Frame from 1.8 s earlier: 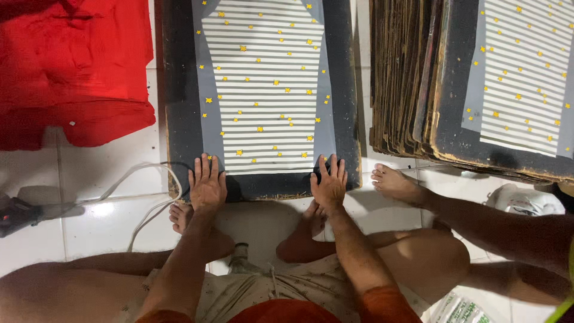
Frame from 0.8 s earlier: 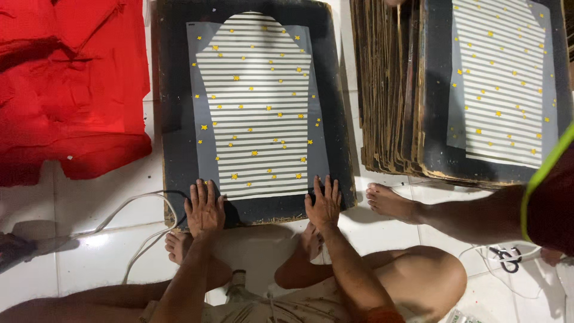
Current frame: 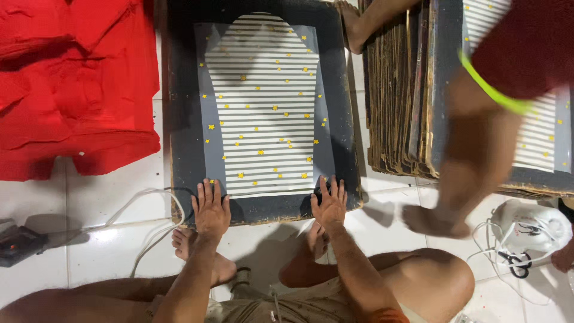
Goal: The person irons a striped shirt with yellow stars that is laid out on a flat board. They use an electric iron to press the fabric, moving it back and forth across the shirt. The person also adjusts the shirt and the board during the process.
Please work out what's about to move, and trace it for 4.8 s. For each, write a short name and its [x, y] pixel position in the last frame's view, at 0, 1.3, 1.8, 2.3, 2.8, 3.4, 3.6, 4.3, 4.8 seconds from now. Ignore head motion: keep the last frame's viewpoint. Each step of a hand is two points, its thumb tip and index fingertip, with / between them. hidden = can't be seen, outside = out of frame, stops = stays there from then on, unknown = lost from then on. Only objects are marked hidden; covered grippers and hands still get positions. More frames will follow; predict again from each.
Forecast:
left hand: [229, 198]/[217, 181] [226, 197]/[217, 185] [229, 197]/[217, 185] [229, 197]/[217, 184] [230, 197]/[218, 185] [229, 195]/[217, 186] [229, 194]/[214, 183] [225, 187]/[215, 173] [225, 187]/[215, 173]

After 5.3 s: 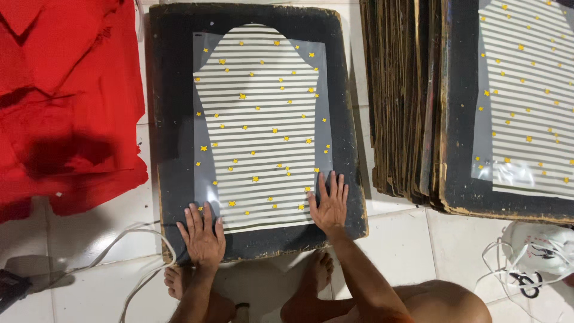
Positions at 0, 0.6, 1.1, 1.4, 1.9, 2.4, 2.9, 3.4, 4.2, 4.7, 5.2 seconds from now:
translucent sheet with yellow stars: [262, 123] [263, 126] [262, 137] [263, 140] [264, 140] [265, 136] [265, 134] stops
left hand: [220, 224]/[206, 207] [218, 225]/[200, 211] [220, 238]/[207, 224] [219, 240]/[206, 225] [219, 240]/[206, 225] [220, 241]/[206, 225] [222, 242]/[205, 225] [219, 241]/[202, 224] [217, 240]/[201, 224] [217, 240]/[200, 224] [218, 240]/[205, 224]
right hand: [311, 197]/[322, 177] [319, 203]/[329, 185] [315, 242]/[326, 219] [312, 251]/[320, 222] stops

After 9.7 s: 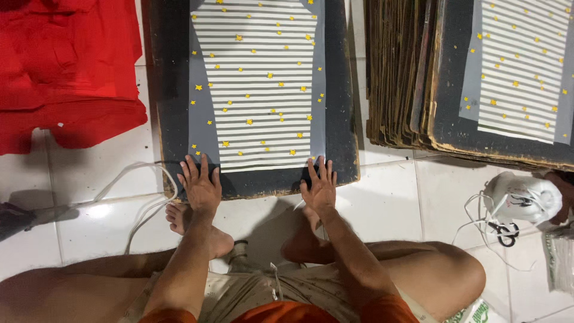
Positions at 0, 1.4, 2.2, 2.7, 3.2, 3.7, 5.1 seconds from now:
translucent sheet with yellow stars: [257, 74] [258, 71] [259, 70] [258, 71] [256, 71] [257, 67] [233, 77]
electric iron: [13, 220] [13, 220] [13, 220] [13, 220] [13, 220] [13, 220] outside
left hand: [218, 170]/[204, 156] [215, 164]/[205, 156] [216, 163]/[205, 157] [217, 165]/[205, 159] [221, 163]/[198, 147] [220, 163]/[198, 148] outside/[0, 229]
right hand: [303, 187]/[310, 163] [306, 185]/[314, 163] [307, 186]/[316, 164] [306, 185]/[315, 164] [306, 187]/[315, 164] [305, 187]/[314, 164] [229, 178]/[223, 165]

